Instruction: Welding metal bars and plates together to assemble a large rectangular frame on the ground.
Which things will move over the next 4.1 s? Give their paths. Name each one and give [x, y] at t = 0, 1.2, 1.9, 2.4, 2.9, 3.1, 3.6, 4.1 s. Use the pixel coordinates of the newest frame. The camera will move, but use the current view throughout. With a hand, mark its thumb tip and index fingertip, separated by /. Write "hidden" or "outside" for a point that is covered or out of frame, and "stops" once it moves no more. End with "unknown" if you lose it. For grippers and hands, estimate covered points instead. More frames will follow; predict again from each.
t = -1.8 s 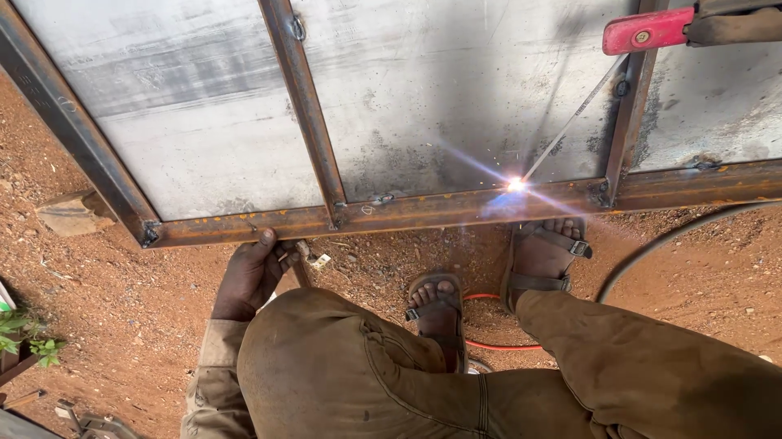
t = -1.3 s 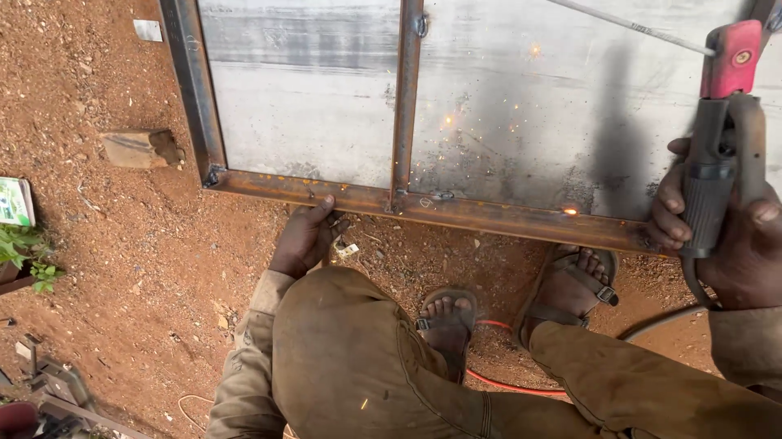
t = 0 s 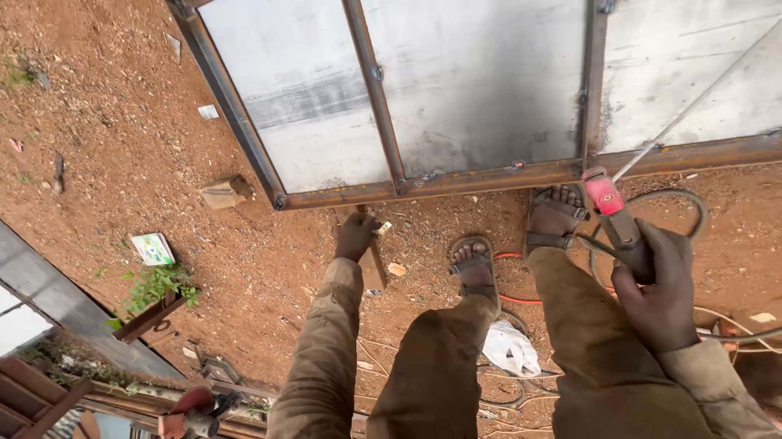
red-tipped welding electrode holder: [620, 224] hidden hidden hidden [644, 193] [644, 193] [459, 192] [202, 189]
rectangular steel frame with sheet panel: [501, 85] [383, 111] [372, 74] [350, 110] [394, 124] [417, 125] [410, 120] [223, 141]
rusty steel support bar: [371, 262] [371, 262] [404, 231] [395, 232] [378, 243] stops
left hand: [373, 216]/[375, 223] [247, 141]/[263, 148] [263, 127]/[280, 133] [281, 122]/[296, 134] [280, 128]/[293, 137] [268, 140]/[277, 145] [270, 148]/[281, 157] [287, 217]/[291, 209]
right hand: [623, 268]/[645, 228] [534, 165]/[557, 162] [505, 95]/[518, 91] [389, 165]/[400, 160] [536, 220]/[533, 220] [599, 208]/[610, 212] [545, 196]/[542, 174] [282, 217]/[287, 194]

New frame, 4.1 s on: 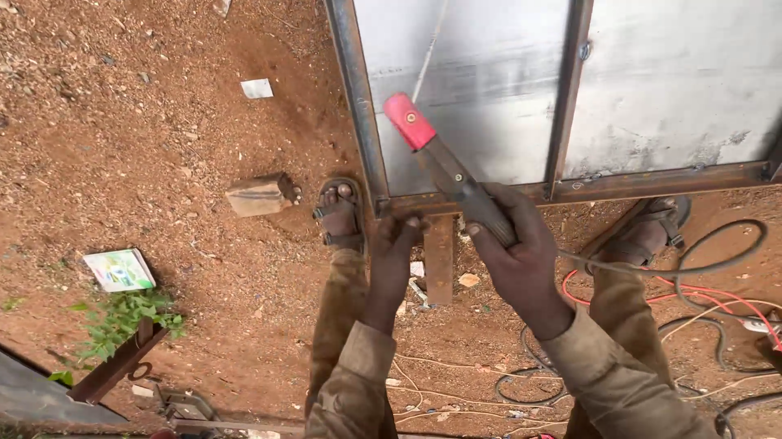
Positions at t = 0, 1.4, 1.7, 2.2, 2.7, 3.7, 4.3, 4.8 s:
red-tipped welding electrode holder: [448, 171] [457, 124] [462, 127] [466, 121] [463, 123] [467, 243] stops
left hand: [412, 221]/[413, 210] [477, 281]/[460, 220] [483, 276]/[465, 216] [480, 269]/[464, 212] [476, 269]/[460, 213] [478, 270]/[482, 270] stops
right hand: [481, 222]/[497, 185] [471, 171]/[492, 148] [474, 170]/[495, 147] [475, 166]/[498, 146] [471, 168]/[493, 148] [468, 287]/[489, 268] stops

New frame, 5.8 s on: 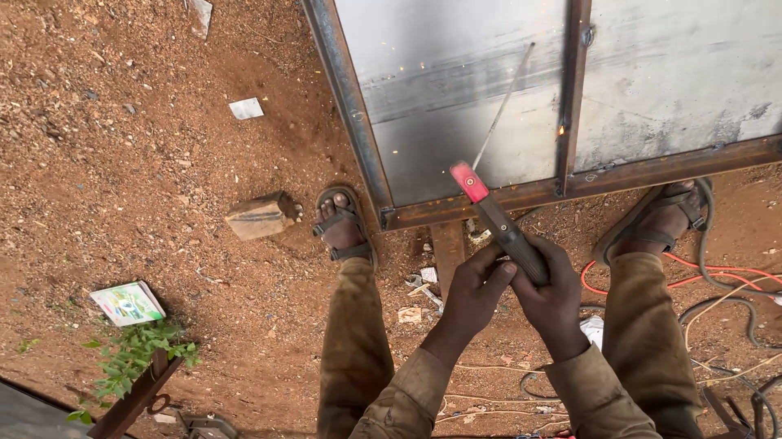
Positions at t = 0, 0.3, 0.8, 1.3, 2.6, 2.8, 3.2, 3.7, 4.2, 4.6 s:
red-tipped welding electrode holder: [497, 221] [475, 113] [479, 79] [481, 99] [487, 92] [487, 92] [520, 76] [539, 71] stops
left hand: [517, 271]/[519, 254] [508, 257]/[503, 215] [502, 115]/[480, 92] [501, 96]/[510, 88] [507, 91]/[521, 86] [508, 90]/[520, 84] [540, 82]/[552, 72] [558, 75]/[572, 70] [559, 75]/[573, 70] [563, 79]/[573, 71]
right hand: [514, 268]/[536, 240] [506, 143]/[516, 106] [514, 109]/[521, 78] [515, 115]/[519, 84] [522, 107]/[525, 76] [523, 107]/[526, 75] [555, 97]/[562, 63] [574, 93]/[581, 57] [577, 91]/[585, 58] [578, 96]/[586, 62]

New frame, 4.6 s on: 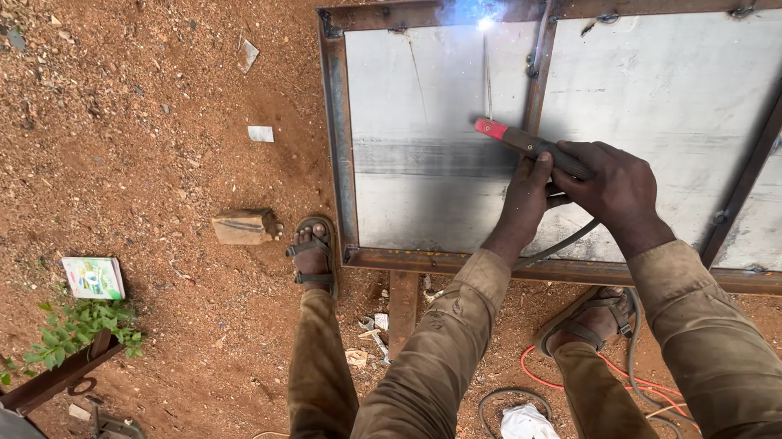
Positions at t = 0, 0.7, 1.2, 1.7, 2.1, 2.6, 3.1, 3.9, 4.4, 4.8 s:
red-tipped welding electrode holder: [528, 144] [528, 140] [527, 138] [466, 167] [450, 147] [441, 143] [439, 139] [435, 146] [437, 194] [419, 226]
left hand: [545, 152]/[555, 149] [544, 152]/[551, 147] [544, 151]/[551, 148] [449, 199]/[453, 182] [432, 178]/[437, 170] [427, 177]/[430, 169] [427, 175]/[431, 171] [422, 180]/[426, 176] [416, 232]/[420, 213] [399, 257]/[404, 243]
right hand: [553, 168]/[563, 142] [552, 164]/[563, 142] [551, 164]/[565, 142] [459, 197]/[456, 180] [440, 166]/[446, 140] [432, 164]/[437, 136] [431, 161]/[433, 134] [424, 166]/[431, 137] [425, 218]/[435, 183] [407, 246]/[420, 217]

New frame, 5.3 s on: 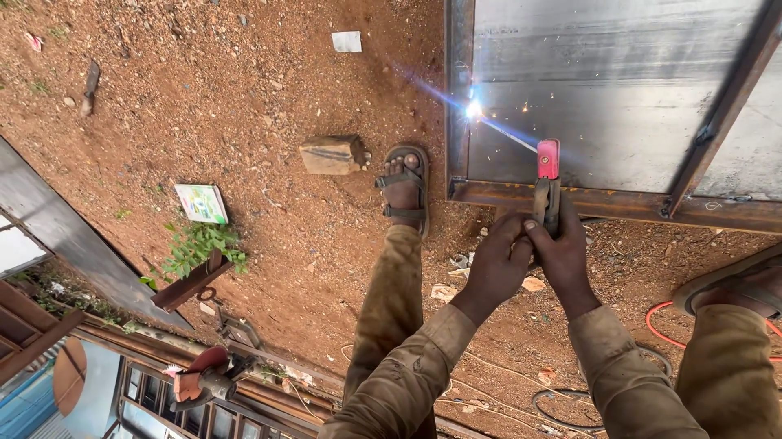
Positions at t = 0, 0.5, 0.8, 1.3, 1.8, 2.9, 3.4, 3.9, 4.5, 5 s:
red-tipped welding electrode holder: [546, 199] [550, 197] [550, 197] [550, 197] [597, 178] [593, 171] [594, 171] [592, 173] [709, 168] [691, 173]
left hand: [529, 235]/[536, 224] [531, 235]/[540, 225] [533, 234]/[541, 225] [532, 233]/[539, 223] [603, 226]/[620, 221] [602, 209]/[629, 200] [604, 209]/[624, 200] [602, 206]/[631, 198] [712, 212]/[735, 220] [701, 204]/[720, 215]
right hand: [529, 221]/[542, 192] [535, 221]/[546, 191] [533, 220]/[546, 187] [534, 220]/[545, 190] [595, 219]/[615, 155] [604, 208]/[607, 162] [605, 208]/[608, 162] [603, 209]/[606, 163] [717, 206]/[721, 155] [698, 213]/[707, 163]

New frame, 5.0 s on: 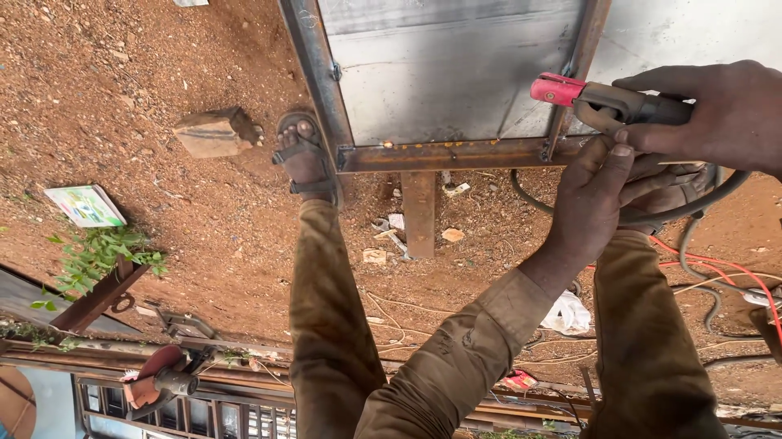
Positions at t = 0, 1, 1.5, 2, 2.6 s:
red-tipped welding electrode holder: [613, 105] [614, 123] [619, 116] stops
left hand: [624, 143]/[643, 150] [599, 155]/[635, 155] [602, 157]/[630, 168] [615, 163]/[633, 173] [615, 157]/[639, 170]
right hand: [622, 150]/[629, 90] [630, 157]/[629, 98] stops

